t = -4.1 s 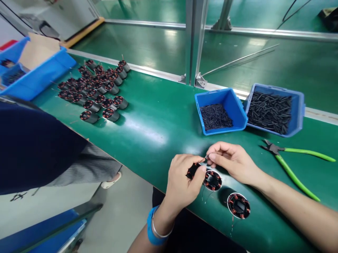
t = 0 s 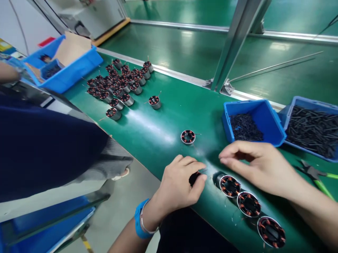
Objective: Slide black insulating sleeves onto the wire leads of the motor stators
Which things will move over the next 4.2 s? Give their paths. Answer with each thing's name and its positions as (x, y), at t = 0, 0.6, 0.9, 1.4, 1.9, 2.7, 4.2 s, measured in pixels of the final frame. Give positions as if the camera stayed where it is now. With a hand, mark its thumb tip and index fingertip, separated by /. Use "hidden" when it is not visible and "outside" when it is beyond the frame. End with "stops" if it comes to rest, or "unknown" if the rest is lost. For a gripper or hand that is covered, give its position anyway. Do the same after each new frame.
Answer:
left hand: (203, 175)/(207, 167) (206, 174)/(211, 173) (206, 174)/(211, 174) (207, 173)/(211, 174) (203, 185)/(198, 170) (201, 182)/(197, 168) (200, 183)/(194, 166)
right hand: (223, 156)/(222, 158) (213, 165)/(209, 161) (213, 164)/(209, 162) (211, 167)/(207, 166) (213, 168)/(210, 172) (214, 171)/(210, 173) (206, 177)/(201, 175)

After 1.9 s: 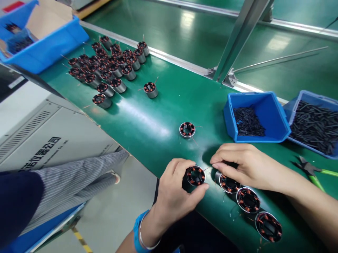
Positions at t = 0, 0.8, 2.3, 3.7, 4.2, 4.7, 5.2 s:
copper-wound motor stator: (187, 130) (187, 130) (187, 130) (187, 130) (191, 142) (193, 145) (193, 146)
left hand: (202, 181)/(197, 165) (199, 178)/(197, 164) (198, 179)/(192, 161) (190, 160)/(192, 146) (199, 144)/(203, 139) (199, 139)/(203, 142) (199, 139)/(204, 142)
right hand: (214, 163)/(210, 167) (215, 167)/(210, 169) (207, 174)/(200, 170) (241, 115)/(242, 114) (239, 121)/(238, 122) (211, 140)/(203, 140) (210, 139)/(202, 139)

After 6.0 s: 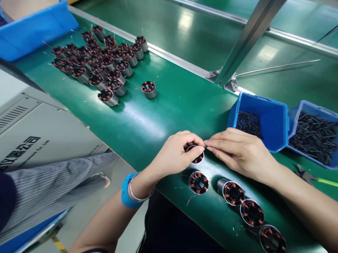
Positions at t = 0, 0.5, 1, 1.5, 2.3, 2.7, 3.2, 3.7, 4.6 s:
copper-wound motor stator: (195, 153) (195, 155) (194, 157) (193, 158) (195, 160) stops
left hand: (202, 148)/(204, 150) (202, 151)/(199, 147) (195, 162)/(198, 149) (196, 165)/(192, 143) (197, 167)/(194, 147) (198, 169)/(192, 148) (198, 170)/(193, 150) (197, 169)/(192, 149) (195, 163)/(204, 150)
right hand: (210, 149)/(203, 144) (210, 152)/(201, 145) (208, 146)/(206, 146) (204, 153)/(199, 152) (206, 163)/(200, 158) (206, 159)/(201, 159) (203, 160)/(208, 165) (207, 155)/(204, 157) (220, 159)/(206, 148)

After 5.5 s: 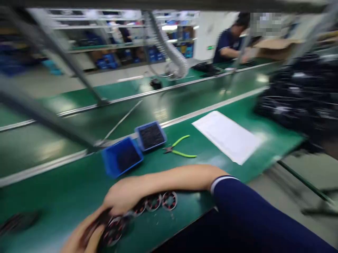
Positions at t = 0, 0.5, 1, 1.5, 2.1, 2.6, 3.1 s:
copper-wound motor stator: (153, 202) (153, 202) (153, 202) (163, 204) (144, 193) stops
copper-wound motor stator: (170, 200) (170, 200) (170, 200) (165, 186) (165, 196) stops
copper-wound motor stator: (105, 217) (120, 211) (102, 211) stops
left hand: (118, 205)/(120, 190) (145, 225)/(122, 203) (179, 215)/(163, 200) (167, 209)/(159, 197) (173, 197)/(155, 183) (175, 202)/(159, 184) (165, 185)/(166, 181)
right hand: (111, 212)/(110, 217) (143, 144)/(141, 142) (144, 154)/(144, 155) (161, 192)/(167, 180) (157, 196)/(159, 196) (148, 142)/(147, 142) (145, 135)/(143, 135)

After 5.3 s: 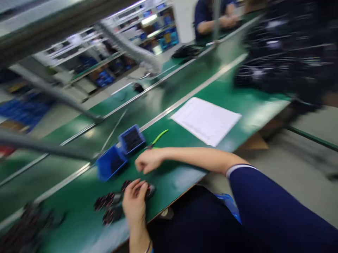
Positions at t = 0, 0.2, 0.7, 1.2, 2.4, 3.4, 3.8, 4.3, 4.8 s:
copper-wound motor stator: (127, 186) (127, 186) (127, 186) (127, 186) (127, 186) (127, 186) (130, 185) (128, 194) (133, 185)
copper-wound motor stator: (148, 190) (145, 189) (143, 190) (142, 191) (141, 192) (138, 193) (141, 192) stops
left hand: (149, 182)/(142, 181) (139, 180)/(139, 181) (135, 185)/(137, 184) (135, 186)/(136, 184) (136, 194)/(129, 191) (137, 198)/(125, 193) (129, 200)/(128, 192) (129, 190)/(123, 188) (139, 184)/(128, 178)
right hand: (147, 168)/(148, 170) (138, 169)/(134, 174) (126, 179)/(117, 185) (126, 180)/(117, 185) (122, 191)/(117, 194) (120, 188)/(117, 191) (130, 191)/(128, 183) unknown

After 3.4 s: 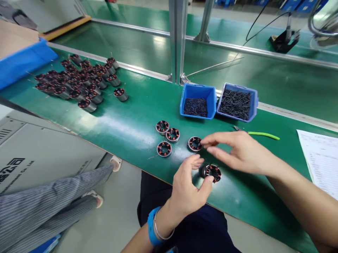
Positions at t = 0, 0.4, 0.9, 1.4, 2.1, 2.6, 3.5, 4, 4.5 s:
copper-wound motor stator: (195, 144) (199, 147) (194, 154) (206, 153) (205, 162) stops
left hand: (208, 175)/(202, 156) (199, 166)/(199, 156) (202, 154)/(197, 145) (215, 162)/(200, 136) (207, 151)/(210, 149) (209, 153)/(211, 149) (210, 153)/(213, 151) (210, 153)/(211, 147) (207, 150)/(205, 139)
right hand: (209, 150)/(198, 146) (199, 154)/(197, 141) unknown

